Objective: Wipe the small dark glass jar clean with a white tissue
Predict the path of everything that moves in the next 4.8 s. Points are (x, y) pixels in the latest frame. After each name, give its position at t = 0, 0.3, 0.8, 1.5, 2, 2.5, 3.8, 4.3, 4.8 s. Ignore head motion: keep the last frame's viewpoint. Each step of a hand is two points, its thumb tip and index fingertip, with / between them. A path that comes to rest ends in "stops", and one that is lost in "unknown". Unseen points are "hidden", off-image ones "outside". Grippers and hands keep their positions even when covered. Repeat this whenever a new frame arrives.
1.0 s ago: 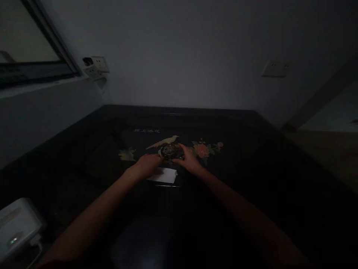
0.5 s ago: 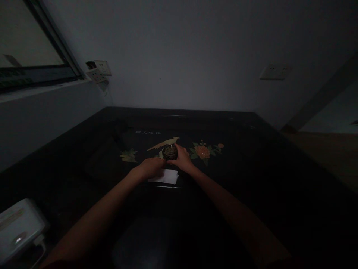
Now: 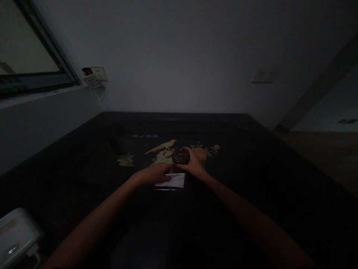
small dark glass jar: (181, 156) (200, 157) (201, 162) (200, 167) (200, 168) (198, 168) (198, 168) (199, 167) (200, 164)
white tissue: (171, 180) (177, 170) (196, 158) (196, 167) (195, 167) (195, 175) (196, 175) (193, 170) (195, 165)
left hand: (169, 179)/(171, 176) (177, 168)/(176, 168) (191, 166)/(195, 162) (190, 179)/(197, 174) (188, 175)/(194, 172) (194, 178)/(201, 175) (195, 179)/(202, 176) (186, 179)/(195, 176) (192, 175)/(196, 171)
right hand: (177, 166)/(182, 148) (196, 167)/(202, 149) (194, 172)/(200, 152) (193, 178)/(198, 153) (192, 178)/(197, 155) (193, 181)/(195, 157) (194, 181)/(194, 157) (195, 182)/(195, 158) (206, 162)/(198, 159)

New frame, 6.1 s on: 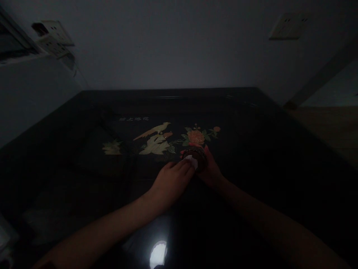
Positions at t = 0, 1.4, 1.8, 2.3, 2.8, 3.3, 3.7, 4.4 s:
white tissue: (191, 161) (192, 161) (194, 162) (196, 168) (195, 164) (193, 162) (196, 169) (192, 162)
left hand: (187, 176)/(195, 169) (186, 175)/(196, 169) (189, 179)/(200, 168) (196, 175)/(204, 164) (191, 179)/(200, 169) (190, 177)/(199, 168) (199, 173)/(206, 169) (189, 176)/(197, 167)

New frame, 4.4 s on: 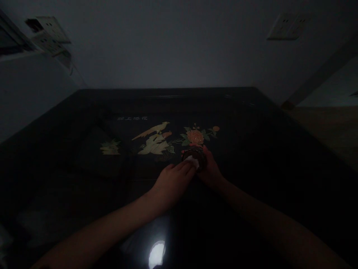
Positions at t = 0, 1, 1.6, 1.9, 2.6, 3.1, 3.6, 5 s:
white tissue: (192, 161) (194, 168) (192, 161) (189, 159) (192, 166) (196, 163) (190, 157) (191, 160)
left hand: (188, 176)/(197, 167) (197, 171)/(204, 168) (187, 175)/(196, 167) (186, 174)/(195, 165) (195, 170)/(202, 163) (190, 177)/(201, 166) (185, 171)/(194, 164) (186, 176)/(195, 167)

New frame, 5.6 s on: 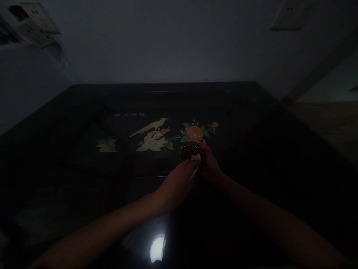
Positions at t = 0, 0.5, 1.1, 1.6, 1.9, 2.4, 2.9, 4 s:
white tissue: (196, 161) (196, 162) (191, 157) (192, 165) (195, 164) (189, 155) (193, 166) (192, 158)
left hand: (193, 174)/(203, 164) (194, 175)/(204, 165) (188, 173)/(196, 164) (196, 168)/(204, 163) (196, 176)/(204, 165) (184, 171)/(193, 163) (194, 172)/(202, 166) (188, 174)/(197, 166)

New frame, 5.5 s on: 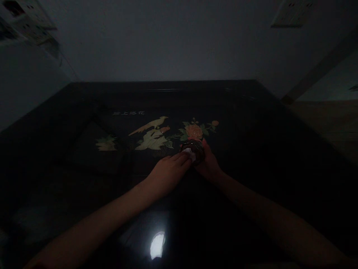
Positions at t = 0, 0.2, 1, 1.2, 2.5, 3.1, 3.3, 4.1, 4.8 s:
white tissue: (189, 153) (191, 157) (195, 163) (194, 159) (194, 164) (190, 155) (189, 154) (191, 162) (190, 157)
left hand: (185, 169)/(193, 161) (187, 172)/(197, 162) (194, 179)/(202, 162) (188, 178)/(200, 161) (195, 176)/(202, 158) (184, 169)/(194, 161) (184, 168)/(193, 161) (196, 166)/(204, 162) (186, 168)/(194, 162)

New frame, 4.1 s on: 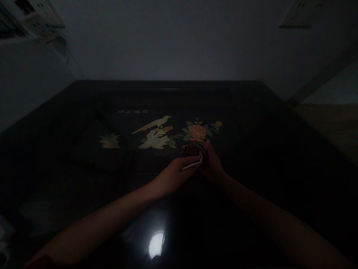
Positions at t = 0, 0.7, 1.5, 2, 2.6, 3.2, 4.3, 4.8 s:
small dark glass jar: (195, 153) (195, 152) (190, 146) (196, 152) stops
white tissue: (194, 163) (193, 157) (185, 158) (199, 159) (194, 156) stops
left hand: (199, 167)/(207, 163) (189, 169)/(197, 163) (190, 162)/(191, 160) (194, 173)/(206, 164) (188, 170)/(197, 162) stops
right hand: (206, 139)/(192, 141) (205, 136)/(191, 139) (199, 147)/(187, 144) (207, 141)/(193, 140) (208, 138)/(191, 143) stops

